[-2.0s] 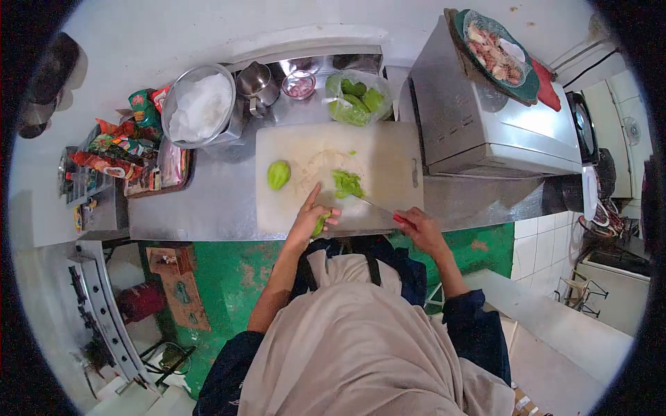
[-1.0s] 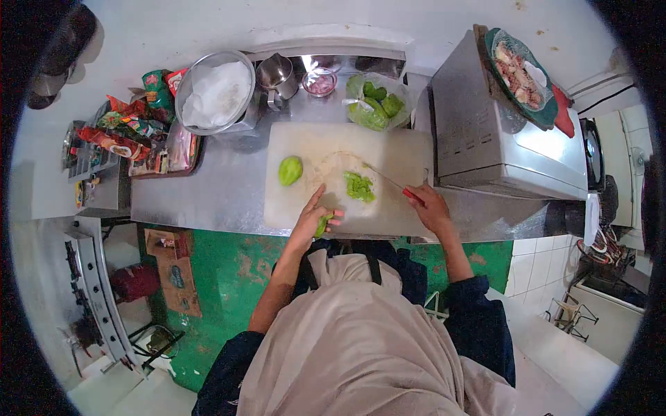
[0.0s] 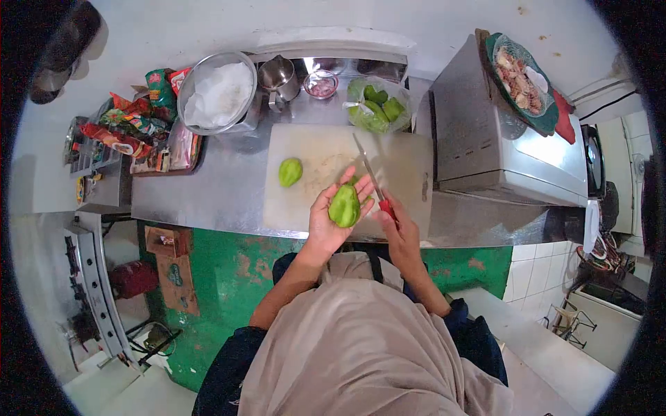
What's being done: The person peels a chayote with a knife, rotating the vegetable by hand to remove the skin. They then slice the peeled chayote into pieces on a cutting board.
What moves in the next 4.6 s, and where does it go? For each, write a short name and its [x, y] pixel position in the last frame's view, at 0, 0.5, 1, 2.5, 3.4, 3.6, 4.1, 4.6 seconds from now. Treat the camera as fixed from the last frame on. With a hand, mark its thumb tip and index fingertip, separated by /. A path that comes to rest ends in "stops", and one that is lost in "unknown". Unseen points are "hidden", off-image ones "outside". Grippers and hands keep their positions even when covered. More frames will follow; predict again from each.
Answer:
red-handled kitchen knife: [375, 183] [354, 236] [353, 239] [344, 228] [351, 221] [350, 238] [355, 240] [349, 238]
green chayote: [344, 206] [335, 197] [331, 201] [342, 203] [341, 207] [336, 202] [329, 201] [324, 198]
left hand: [335, 186]/[352, 169] [321, 176]/[334, 172] [318, 180]/[333, 175] [334, 184]/[349, 177] [332, 182]/[353, 169] [323, 180]/[347, 165] [319, 180]/[337, 162] [309, 178]/[325, 158]
right hand: [379, 216]/[385, 194] [378, 265]/[371, 240] [377, 268]/[371, 243] [370, 258]/[365, 233] [375, 254]/[370, 226] [377, 267]/[370, 241] [382, 268]/[375, 245] [374, 271]/[368, 246]

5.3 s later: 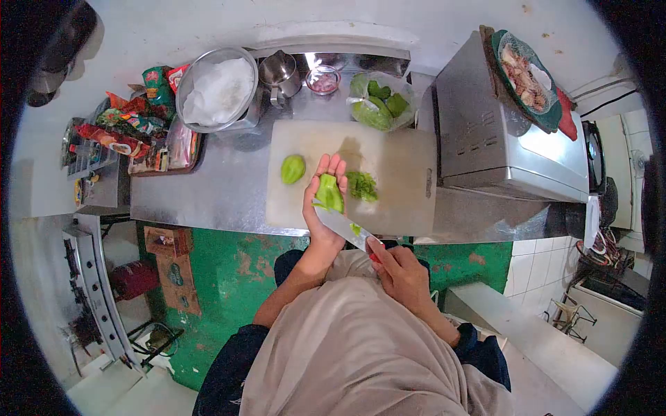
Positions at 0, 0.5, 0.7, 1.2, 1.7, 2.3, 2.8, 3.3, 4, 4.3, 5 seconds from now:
red-handled kitchen knife: [350, 231] [347, 227] [348, 227] [359, 220] [362, 234] [355, 229] [368, 219] [369, 233] [367, 233] [367, 230] [369, 236]
left hand: [313, 177]/[325, 156] [314, 178]/[328, 161] [317, 177]/[330, 161] [325, 179]/[345, 161] [321, 173]/[339, 155] [318, 178]/[334, 159] [323, 179]/[344, 161] [326, 176]/[346, 157] [328, 179]/[345, 159] stops
right hand: [376, 268]/[371, 240] [371, 263]/[367, 235] [370, 263]/[368, 233] [382, 254]/[379, 226] [388, 263]/[384, 237] [379, 264]/[376, 236] [387, 253]/[386, 226] [395, 261]/[390, 235] stops

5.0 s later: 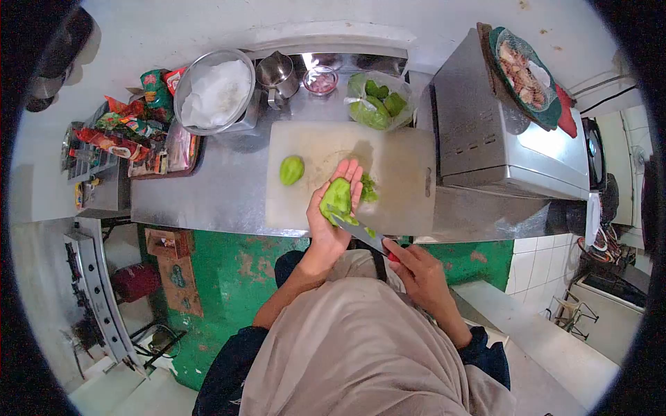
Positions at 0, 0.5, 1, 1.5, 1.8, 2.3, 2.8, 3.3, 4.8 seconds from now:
red-handled kitchen knife: [367, 237] [367, 233] [366, 225] [370, 224] [375, 226] [365, 222] [370, 225] [362, 221] [364, 211]
left hand: [328, 182]/[345, 162] [327, 183]/[344, 163] [335, 187]/[354, 168] [340, 189]/[365, 176] [341, 188]/[365, 177] [335, 191]/[357, 180] [335, 189]/[355, 184] [333, 188]/[349, 184] [328, 186]/[342, 179]
right hand: [392, 265]/[388, 240] [388, 263]/[386, 237] [388, 257]/[386, 232] [389, 253]/[387, 231] [390, 252]/[386, 232] [381, 252]/[379, 230] [385, 248]/[380, 230] [378, 246]/[377, 225] [376, 241]/[377, 221]

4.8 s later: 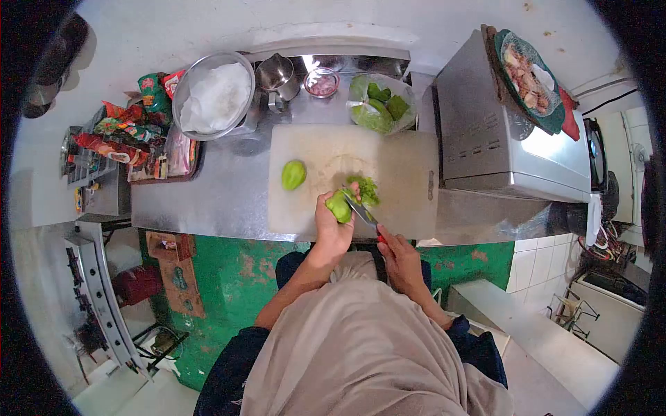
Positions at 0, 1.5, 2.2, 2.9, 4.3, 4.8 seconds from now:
red-handled kitchen knife: [367, 217] [394, 217] [415, 224] [421, 196] [400, 246] [405, 245]
green chayote: [339, 206] hidden hidden [372, 200] [367, 214] [372, 214]
left hand: [331, 192]/[345, 185] [363, 231]/[380, 197] [356, 216]/[359, 184] [362, 189]/[369, 153] [346, 203]/[356, 196] [353, 203]/[362, 200]
right hand: [379, 246]/[380, 227] [406, 248]/[416, 224] [425, 252]/[434, 233] [395, 226]/[414, 198] [424, 273]/[418, 260] [426, 271]/[421, 258]

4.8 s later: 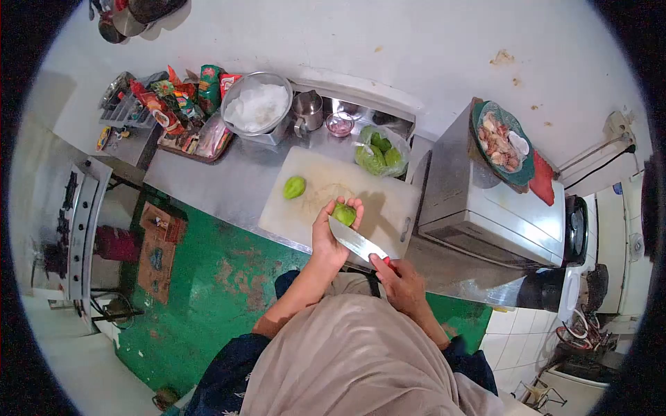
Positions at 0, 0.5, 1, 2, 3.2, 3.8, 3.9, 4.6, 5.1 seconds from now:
red-handled kitchen knife: [363, 246] [362, 248] [358, 245] [359, 248] [354, 250] [359, 247] [358, 246] [343, 231] [337, 217]
green chayote: [343, 215] [343, 218] [343, 221] [346, 221] [347, 224] [352, 226] [353, 226] [341, 225] [332, 219]
left hand: [331, 202]/[339, 201] [332, 204]/[339, 205] [330, 206]/[339, 205] [338, 206]/[346, 204] [339, 209]/[349, 206] [345, 210]/[354, 209] [345, 209]/[354, 209] [332, 209]/[343, 208] [326, 205]/[336, 202]
right hand: [377, 277]/[373, 258] [376, 277]/[371, 258] [370, 274]/[365, 254] [372, 279]/[369, 257] [369, 281]/[365, 260] [371, 279]/[368, 258] [370, 277]/[368, 256] [358, 261]/[354, 240] [350, 249]/[348, 227]

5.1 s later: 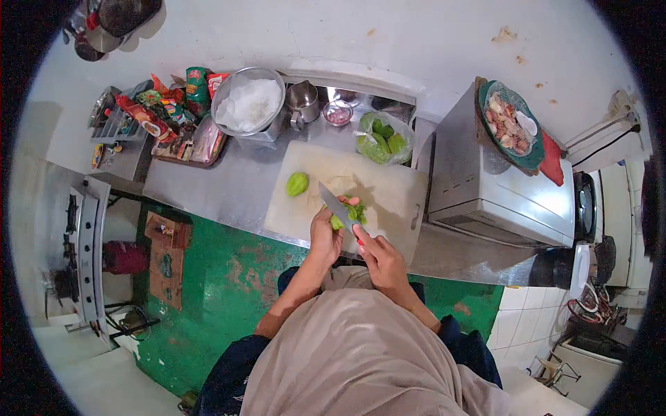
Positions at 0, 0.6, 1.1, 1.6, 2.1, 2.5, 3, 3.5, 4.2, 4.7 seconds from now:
red-handled kitchen knife: [346, 217] [349, 229] [348, 230] [355, 221] [349, 234] [349, 226] [351, 216] [359, 203] [360, 224] [361, 225]
left hand: [333, 203]/[343, 199] [327, 197]/[334, 195] [329, 198]/[333, 200] [334, 203]/[341, 200] [334, 201]/[340, 198] [336, 201]/[345, 197] [342, 204]/[356, 198] [350, 206]/[364, 204] [342, 201]/[353, 198] [343, 201]/[355, 201]
right hand: [362, 249]/[358, 227] [364, 259]/[360, 236] [361, 262]/[357, 240] [368, 252]/[366, 228] [365, 265]/[359, 243] [364, 257]/[359, 234] [368, 249]/[362, 225] [375, 235]/[372, 213] [379, 253]/[374, 232] [380, 255]/[374, 234]

